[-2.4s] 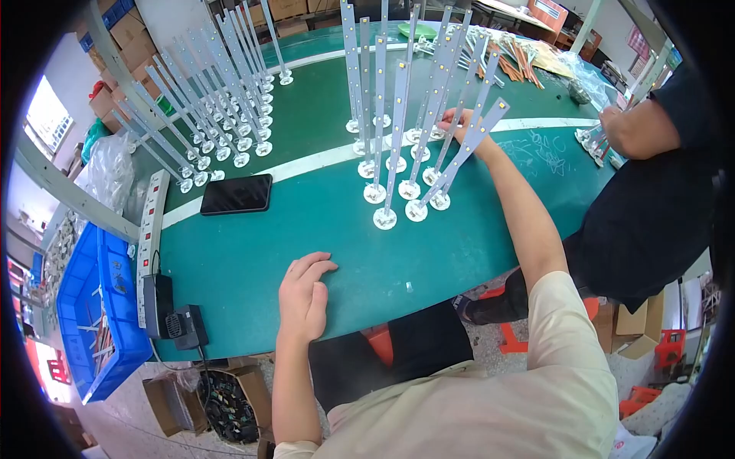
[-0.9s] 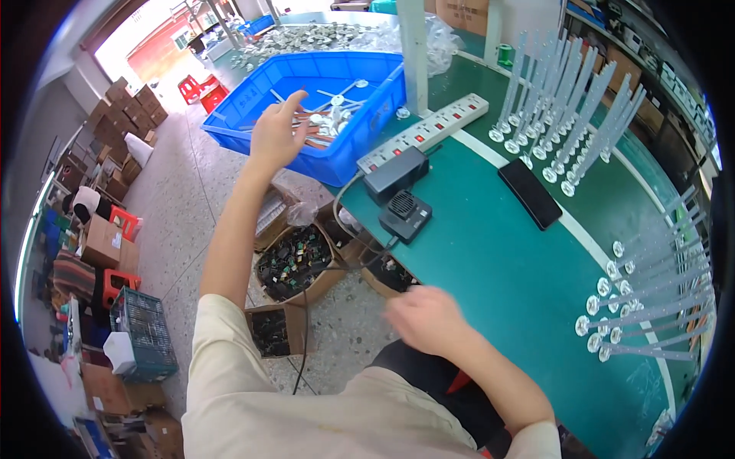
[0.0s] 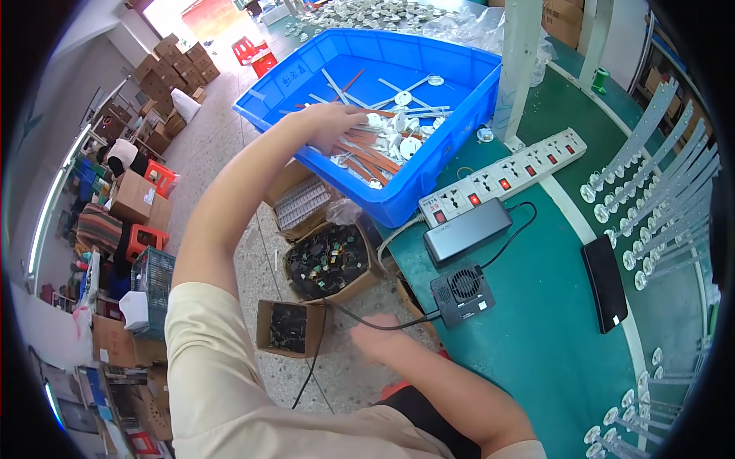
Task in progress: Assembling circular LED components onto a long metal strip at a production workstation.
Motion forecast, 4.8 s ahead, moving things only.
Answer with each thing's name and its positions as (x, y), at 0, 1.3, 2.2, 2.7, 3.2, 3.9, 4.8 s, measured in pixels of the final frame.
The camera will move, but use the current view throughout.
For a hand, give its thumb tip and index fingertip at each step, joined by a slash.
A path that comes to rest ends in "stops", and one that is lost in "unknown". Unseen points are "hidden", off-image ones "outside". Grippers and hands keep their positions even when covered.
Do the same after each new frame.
bundle of LED strips with white round bases: (362, 138) (363, 126) (363, 124) (356, 101) (347, 88) (357, 75) (466, 57)
left hand: (327, 153)/(369, 120) (341, 125)/(365, 112) (344, 134)/(360, 121) (344, 103)/(355, 91) (332, 89)/(345, 78) (330, 78)/(336, 62) (409, 66)/(409, 38)
right hand: (374, 350)/(371, 344) (369, 341)/(367, 338) (370, 342)/(365, 339) (369, 345)/(365, 340) (375, 343)/(371, 336) (373, 345)/(370, 340) (381, 144)/(437, 116)

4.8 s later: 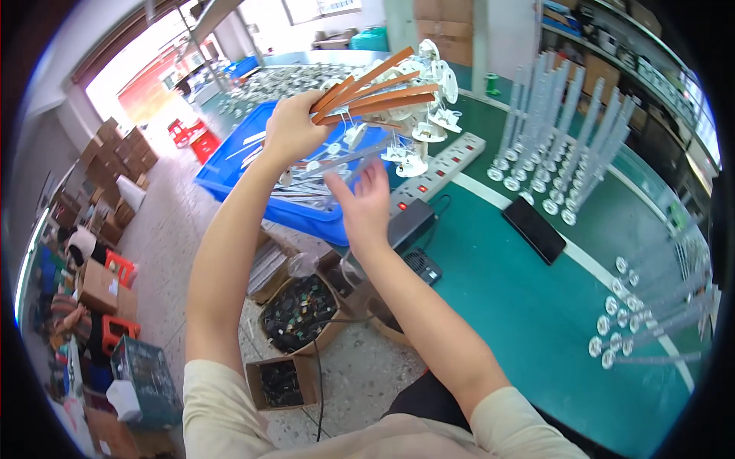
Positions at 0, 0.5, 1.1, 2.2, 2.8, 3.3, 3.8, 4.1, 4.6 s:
bundle of LED strips with white round bases: (367, 106) (497, 179) (522, 268) (504, 259) (513, 274) (520, 266) stops
LED strip with white round base: hidden hidden hidden hidden hidden hidden (492, 192) (466, 159) (599, 294)
left hand: (334, 121)/(330, 102) (454, 166)/(458, 143) (508, 258)/(517, 241) (469, 240)/(490, 231) (481, 269)/(497, 268) (487, 275)/(488, 258) (499, 201)/(497, 206) (475, 134)/(489, 154) (635, 320)/(605, 366)
right hand: (326, 173)/(357, 149) (475, 163)/(488, 157) (529, 255)/(530, 250) (452, 367)/(451, 359) (514, 410)/(513, 407) (507, 361)/(510, 357) (485, 310)/(491, 295) (493, 304)/(503, 293) (524, 386)/(536, 360)

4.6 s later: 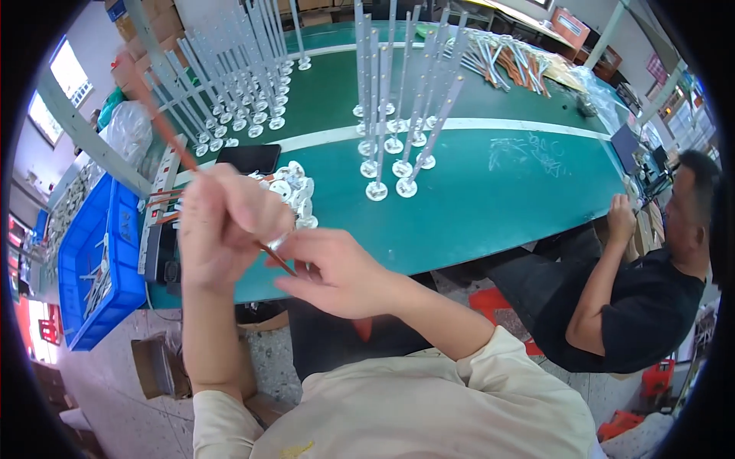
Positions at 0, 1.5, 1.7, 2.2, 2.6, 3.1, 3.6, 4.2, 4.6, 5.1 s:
LED strip with white round base: (207, 178) (462, 207) (454, 207) (453, 199) (453, 201) (443, 201) (437, 194) (441, 189) (435, 187) (436, 185)
left hand: (190, 172)/(238, 225) (386, 257)/(383, 236) (378, 257)/(379, 240) (381, 248)/(381, 246) (388, 256)/(381, 240) (388, 252)/(375, 228) (387, 253)/(377, 227) (389, 252)/(379, 224) stops
right hand: (285, 290)/(275, 262) (404, 241)/(404, 234) (401, 241)/(401, 234) (396, 238)/(396, 233) (399, 238)/(399, 233) stops

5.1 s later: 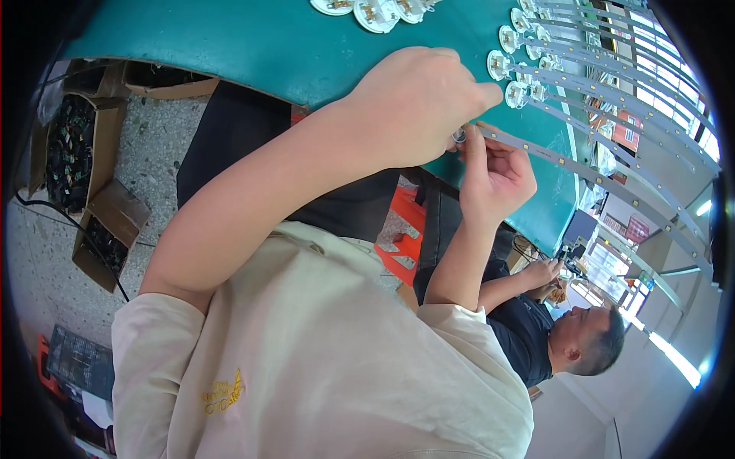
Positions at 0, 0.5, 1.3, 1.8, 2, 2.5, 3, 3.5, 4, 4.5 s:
LED strip with white round base: (580, 170) (584, 169) (591, 165) (575, 139) (582, 239) (605, 112) hidden hidden hidden hidden
left hand: (448, 130)/(474, 104) (444, 132)/(474, 105) (440, 134)/(465, 100) (444, 144)/(480, 98) (445, 160)/(484, 103) (596, 407)/(546, 393) (580, 400)/(541, 397) outside unknown
right hand: (468, 132)/(479, 124) (476, 125)/(486, 123) (475, 150)/(489, 145) (470, 128)/(477, 123) (532, 168)/(532, 164) (551, 90)/(554, 93) (564, 116)/(568, 117) (545, 70)/(559, 69) unknown

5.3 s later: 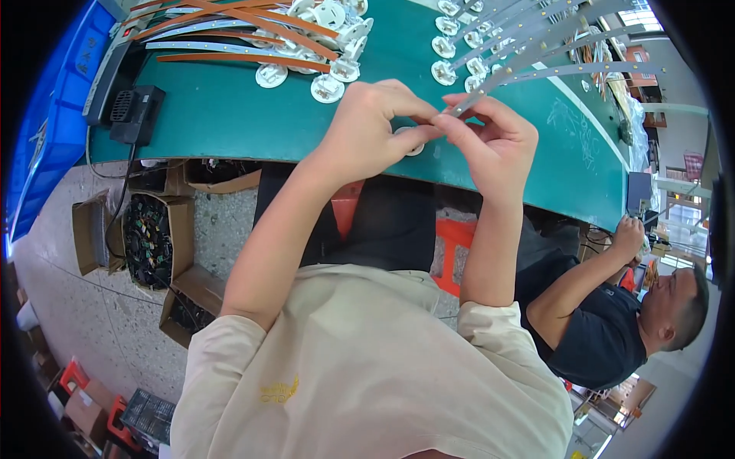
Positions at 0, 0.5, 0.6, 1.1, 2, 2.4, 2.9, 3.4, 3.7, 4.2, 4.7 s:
LED strip with white round base: (511, 69) (526, 101) (525, 106) (514, 104) (517, 111) (528, 115) (539, 145) (525, 129) (526, 125) (527, 132) (524, 107)
left hand: (431, 135)/(434, 121) (420, 152)/(419, 123) (421, 154)/(419, 128) (407, 147)/(414, 140) (402, 138)/(408, 131) (397, 154)/(404, 142) (399, 158)/(420, 111) stops
right hand: (442, 116)/(446, 107) (450, 125)/(457, 118) (445, 131)/(451, 122) (443, 134)/(448, 124) (434, 140)/(443, 130) (429, 146)/(438, 139) (435, 149)/(446, 140) unknown

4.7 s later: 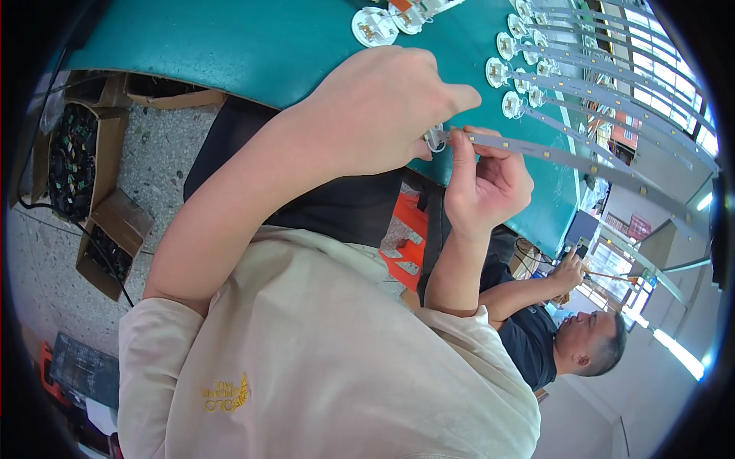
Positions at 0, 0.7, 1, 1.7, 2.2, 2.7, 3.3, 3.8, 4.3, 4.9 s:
LED strip with white round base: (568, 160) (572, 195) (571, 192) (570, 174) (580, 210) (621, 220) (616, 202) (612, 198) (629, 228) hidden
left hand: (414, 136)/(460, 101) (414, 137)/(457, 104) (417, 135)/(460, 101) (422, 133)/(453, 104) (420, 168)/(481, 106) (415, 157)/(462, 106) (407, 154)/(446, 107) (405, 154)/(442, 108) (407, 155)/(442, 108) (660, 217)/(662, 151)
right hand: (455, 135)/(465, 133) (457, 138)/(469, 139) (459, 138)/(470, 134) (456, 134)/(467, 132) (502, 167)/(510, 168) (559, 202)/(562, 198) (566, 208)/(570, 203) (559, 208)/(564, 201) (565, 223)/(577, 216) (683, 196)/(694, 176)

